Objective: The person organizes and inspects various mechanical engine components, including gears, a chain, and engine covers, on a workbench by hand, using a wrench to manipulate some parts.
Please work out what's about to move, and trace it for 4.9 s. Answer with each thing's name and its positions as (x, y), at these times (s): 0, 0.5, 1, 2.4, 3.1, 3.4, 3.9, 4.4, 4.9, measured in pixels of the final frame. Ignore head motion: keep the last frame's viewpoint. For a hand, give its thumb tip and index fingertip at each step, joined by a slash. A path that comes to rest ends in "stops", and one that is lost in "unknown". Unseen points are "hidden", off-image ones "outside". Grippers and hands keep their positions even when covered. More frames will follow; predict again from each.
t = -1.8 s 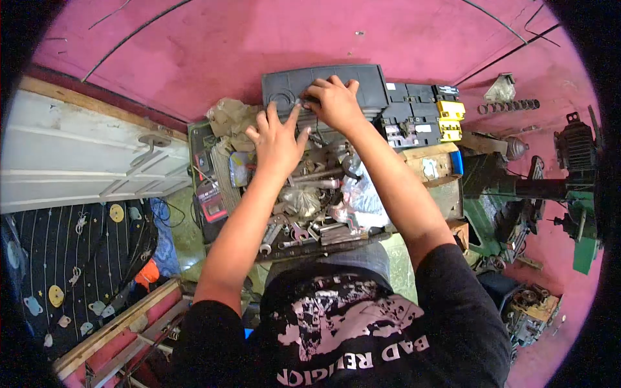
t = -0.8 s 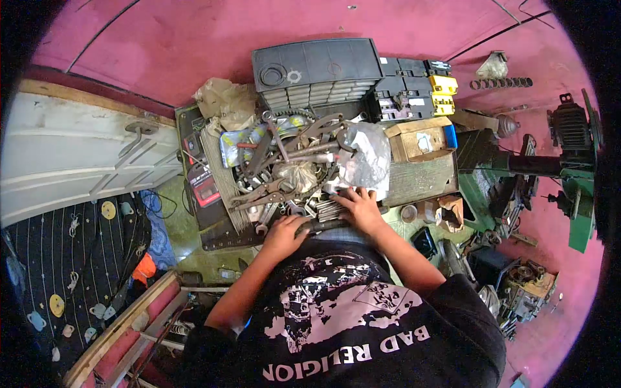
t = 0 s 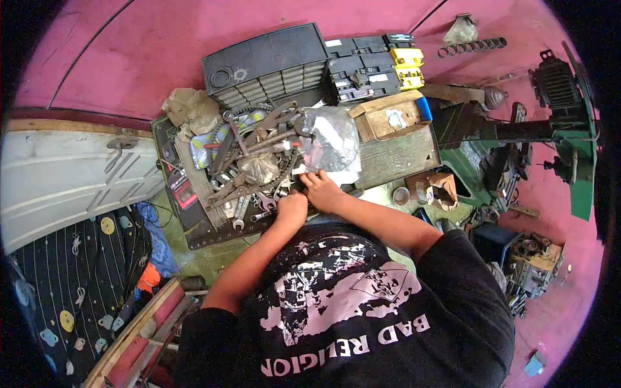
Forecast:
bundle of thin metal rods: (310, 202) (311, 201) (309, 200) (307, 202) (328, 194) (359, 184) (380, 160) (376, 165) (385, 163)
left hand: (299, 203)/(298, 205) (299, 205)/(298, 208) (299, 202)/(298, 204) (296, 206)/(295, 204) (313, 204)/(310, 198) (364, 199)/(348, 182) (386, 176)/(377, 168) (379, 173)/(376, 162) (382, 176)/(376, 165)
right hand: (310, 197)/(309, 189) (318, 201)/(313, 193) (315, 199)/(310, 192) (316, 202)/(310, 191) (342, 206)/(335, 193) (368, 183)/(367, 179) (404, 184)/(405, 137) (376, 173)/(381, 161) (382, 166)/(379, 162)

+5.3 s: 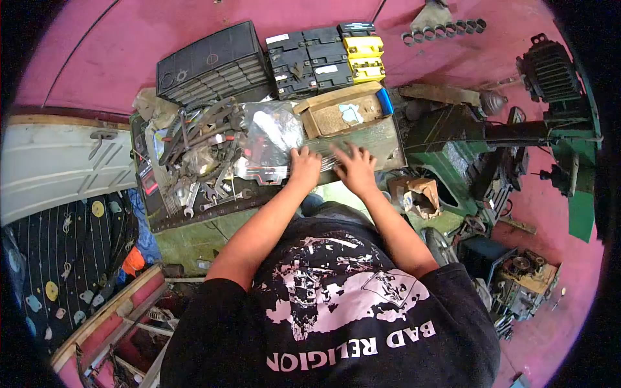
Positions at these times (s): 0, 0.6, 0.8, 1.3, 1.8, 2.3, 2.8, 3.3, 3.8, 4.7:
bundle of thin metal rods: (331, 160) (322, 161) (305, 164) (319, 162) stops
black curved-handle pliers: (219, 108) (219, 108) (219, 108) (222, 111) (213, 105) (328, 91) (522, 22) (518, 16) (496, 27) (490, 40)
left hand: (314, 172)/(314, 161) (314, 179)/(312, 152) (274, 187)/(265, 167) (198, 130)/(193, 117) (192, 127)/(190, 122) (298, 94)/(302, 86) (499, 20)/(504, 18) (501, 16)/(503, 14) (463, 28)/(454, 5) (383, 65)/(378, 39)
right hand: (338, 169)/(334, 146) (331, 169)/(326, 150) (312, 173)/(305, 150) (239, 111)/(229, 97) (224, 113)/(217, 92) (344, 102)/(353, 74) unknown

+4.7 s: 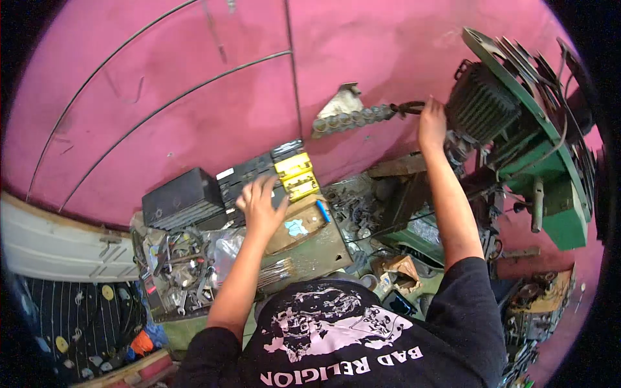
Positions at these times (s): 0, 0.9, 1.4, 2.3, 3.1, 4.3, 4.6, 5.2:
rusty locking pliers: (167, 291) (167, 291) (171, 292) (179, 294) (361, 214) (409, 111) (406, 116) (406, 116)
left hand: (286, 199)/(276, 179) (186, 305)/(174, 296) (174, 288)/(154, 278) (186, 303)/(175, 290) (329, 215)/(333, 207) (395, 130)/(396, 121) (328, 215)/(330, 209) (220, 276)/(216, 270)
right hand: (427, 113)/(433, 96) (225, 271)/(217, 263) (207, 263)/(201, 249) (185, 309)/(168, 285) (369, 227)/(375, 220) (409, 115)/(414, 119) (396, 147)/(402, 140) (265, 259)/(260, 251)

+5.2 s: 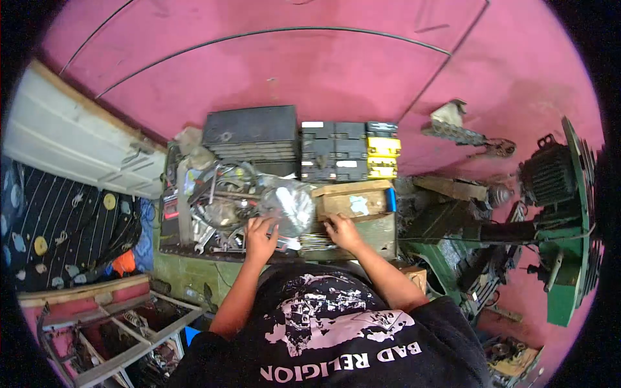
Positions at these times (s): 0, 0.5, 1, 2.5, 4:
large adjustable wrench: (201, 186) (201, 186) (203, 190) (341, 247) (511, 131)
left hand: (275, 228)/(275, 220) (208, 220)/(196, 206) (200, 200)/(193, 197) (301, 249)/(302, 240) (498, 137)/(498, 127)
right hand: (327, 225)/(325, 215) (268, 209)/(260, 188) (260, 202)/(260, 184) (370, 255)/(377, 239) (529, 139)/(532, 123)

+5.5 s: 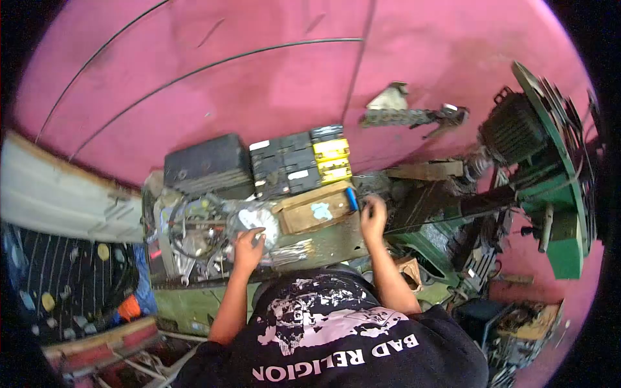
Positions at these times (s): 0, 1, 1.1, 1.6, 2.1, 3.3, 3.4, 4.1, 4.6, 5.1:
metal shaft with round head: (206, 222) (208, 223) (206, 227) (214, 238) (221, 232) (381, 199) (416, 176) (454, 88) (458, 84) (473, 87)
left hand: (263, 237)/(262, 230) (196, 238)/(191, 222) (198, 239)/(193, 224) (210, 251)/(203, 234) (210, 239)/(203, 228) (347, 200)/(353, 191) (377, 176)/(387, 167) (439, 96)/(439, 95) (444, 92)/(446, 91) (445, 107)/(449, 100)
right hand: (366, 208)/(368, 198) (236, 240)/(224, 220) (234, 244)/(223, 224) (230, 250)/(232, 239) (239, 251)/(227, 228) (393, 220)/(408, 189) (430, 187)/(447, 159) (462, 73)/(467, 68) (468, 71)/(470, 62) (470, 88)/(472, 75)

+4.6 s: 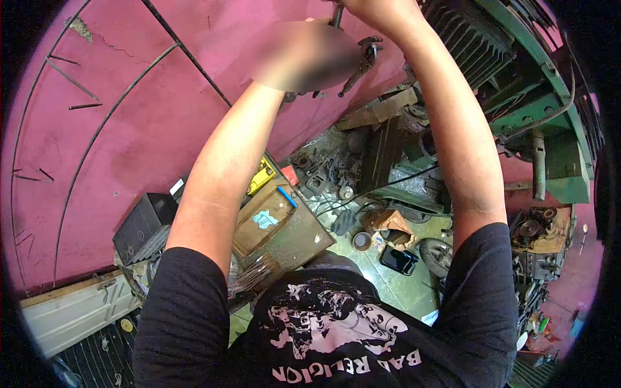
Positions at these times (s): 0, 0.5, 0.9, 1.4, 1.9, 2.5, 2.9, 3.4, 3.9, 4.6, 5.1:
large adjustable wrench: hidden hidden hidden hidden (339, 36) (334, 41) (338, 42) (333, 56) (334, 54) (334, 54) hidden
metal shaft with round head: (337, 15) (351, 10) (362, 24) (382, 26) (376, 36) (370, 32) (354, 25) (343, 56) (346, 55) (346, 55) hidden
left hand: (333, 32)/(336, 29) (341, 51)/(344, 39) (339, 51)/(344, 38) (333, 40)/(326, 36) (341, 30)/(336, 25) (331, 17)/(328, 11) (340, 26)/(337, 20) (326, 57)/(326, 43) (270, 247)/(270, 241) (213, 311)/(205, 304) (191, 322)/(182, 315)
right hand: outside (351, 12)/outside (372, 30)/(360, 6) (387, 31)/(384, 7) (389, 31)/(384, 12) (377, 31)/(375, 10) (345, 32)/(358, 11) (352, 59)/(348, 39) (323, 205)/(315, 193) (235, 289)/(226, 283) (226, 284)/(211, 268)

